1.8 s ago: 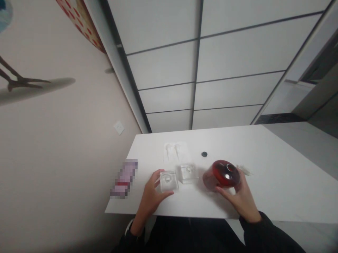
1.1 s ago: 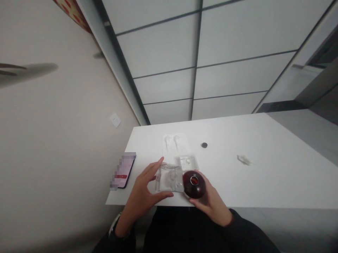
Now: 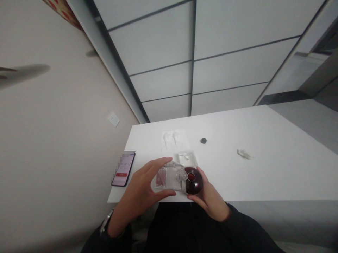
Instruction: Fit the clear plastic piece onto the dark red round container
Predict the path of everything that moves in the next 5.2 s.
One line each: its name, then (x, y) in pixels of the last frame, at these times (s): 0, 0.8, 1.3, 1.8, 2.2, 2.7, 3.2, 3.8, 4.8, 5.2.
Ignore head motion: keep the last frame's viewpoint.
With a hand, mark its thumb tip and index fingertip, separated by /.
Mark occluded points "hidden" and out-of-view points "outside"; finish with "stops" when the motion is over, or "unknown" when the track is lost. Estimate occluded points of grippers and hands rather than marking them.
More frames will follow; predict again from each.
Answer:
left hand: (174, 190)/(171, 160) (172, 190)/(174, 159) (172, 192)/(176, 159) (173, 191)/(178, 159) stops
right hand: (188, 195)/(194, 166) (186, 195)/(194, 167) (187, 194)/(195, 167) (187, 194)/(194, 166) (187, 195)/(195, 165) (187, 195)/(196, 165) (187, 195)/(202, 165) stops

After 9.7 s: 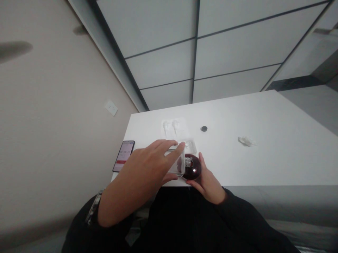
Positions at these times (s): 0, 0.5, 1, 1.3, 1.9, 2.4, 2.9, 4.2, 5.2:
clear square bottle: (175, 162) (177, 162) (177, 161) (178, 161) (180, 161) (181, 161) (181, 162) (183, 162) (184, 162)
left hand: (171, 173)/(183, 146) (170, 172)/(181, 146) (171, 171)/(181, 149) (171, 168)/(182, 148) (172, 169)/(181, 149) (171, 169)/(181, 147) (171, 165)/(181, 148) stops

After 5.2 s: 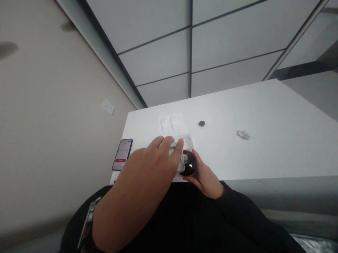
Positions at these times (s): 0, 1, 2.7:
left hand: (166, 162)/(179, 145) (168, 160)/(179, 144) (174, 160)/(179, 153)

